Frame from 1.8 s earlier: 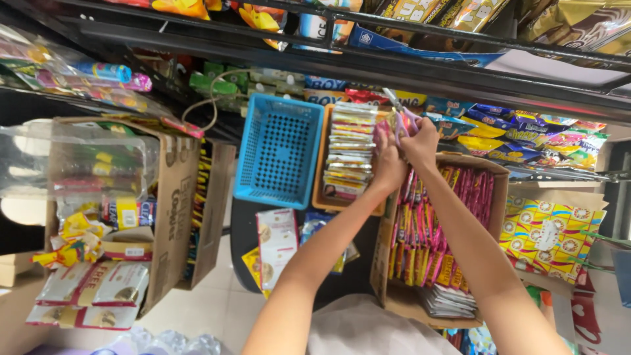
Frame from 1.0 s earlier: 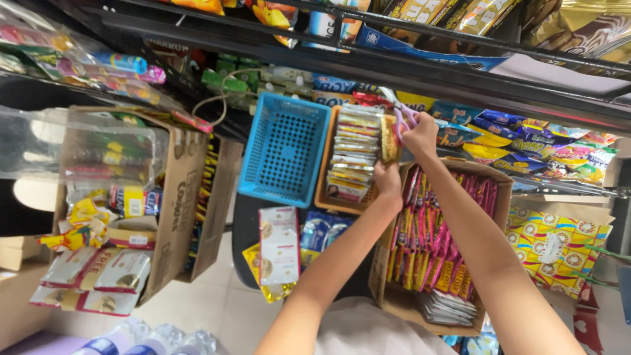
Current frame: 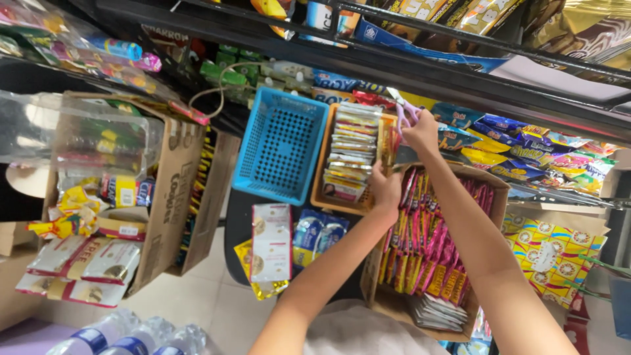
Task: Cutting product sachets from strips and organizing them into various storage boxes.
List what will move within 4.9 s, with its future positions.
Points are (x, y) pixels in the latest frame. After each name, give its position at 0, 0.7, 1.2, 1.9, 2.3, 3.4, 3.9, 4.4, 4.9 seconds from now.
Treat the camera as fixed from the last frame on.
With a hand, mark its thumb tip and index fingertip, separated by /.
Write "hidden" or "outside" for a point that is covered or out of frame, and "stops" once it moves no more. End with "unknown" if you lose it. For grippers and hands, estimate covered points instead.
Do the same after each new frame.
purple-handled scissors: (403, 110) (405, 111) (412, 116) (417, 238) (424, 266) (478, 305) (398, 341) (530, 338) (482, 280)
white and pink Dove sachet strip: (271, 242) (271, 242) (271, 242) (271, 242) (277, 263) hidden hidden hidden hidden
bunch of gold and pink sachets: (386, 146) (389, 142) (393, 141) (389, 160) stops
left hand: (398, 167)/(388, 160) (385, 160)/(391, 125) (387, 172)/(387, 119) (316, 218)/(313, 201) (282, 237)/(258, 221) (345, 269)/(344, 194) (369, 239)/(364, 211) (350, 217)/(382, 205) (366, 288)/(354, 285)
right hand: (397, 125)/(411, 120) (398, 127)/(412, 121) (411, 130)/(419, 128) (396, 259)/(400, 255) (402, 282)/(402, 283) (389, 292)/(424, 297) (404, 314)/(422, 323) (449, 311)/(478, 318) (440, 275)/(457, 286)

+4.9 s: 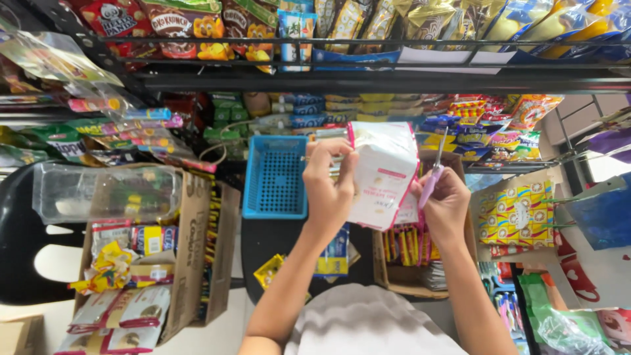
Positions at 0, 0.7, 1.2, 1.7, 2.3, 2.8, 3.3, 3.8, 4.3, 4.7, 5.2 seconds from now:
purple-handled scissors: (435, 173) (524, 193) (609, 143) (534, 152) (470, 211) (482, 234) (475, 222) (473, 220) (471, 220) stops
white and pink Dove sachet strip: (383, 175) (411, 185) (451, 175) (429, 194) (381, 162) (394, 174) (398, 181) stops
left hand: (352, 150)/(346, 153) (375, 141)/(385, 128) (391, 175)/(409, 149) (423, 234)/(428, 218) (382, 159)/(361, 109) (398, 197)/(389, 114) (401, 208)/(397, 121) stops
right hand: (410, 183)/(423, 184) (476, 213)/(476, 204) (513, 133)/(553, 142) (463, 151)/(496, 151) (482, 253)/(456, 235) (519, 282)/(507, 263) (503, 273)/(503, 257) (502, 269)/(501, 254) (503, 267)/(500, 254) (499, 267)/(489, 253) (491, 262)/(502, 254)

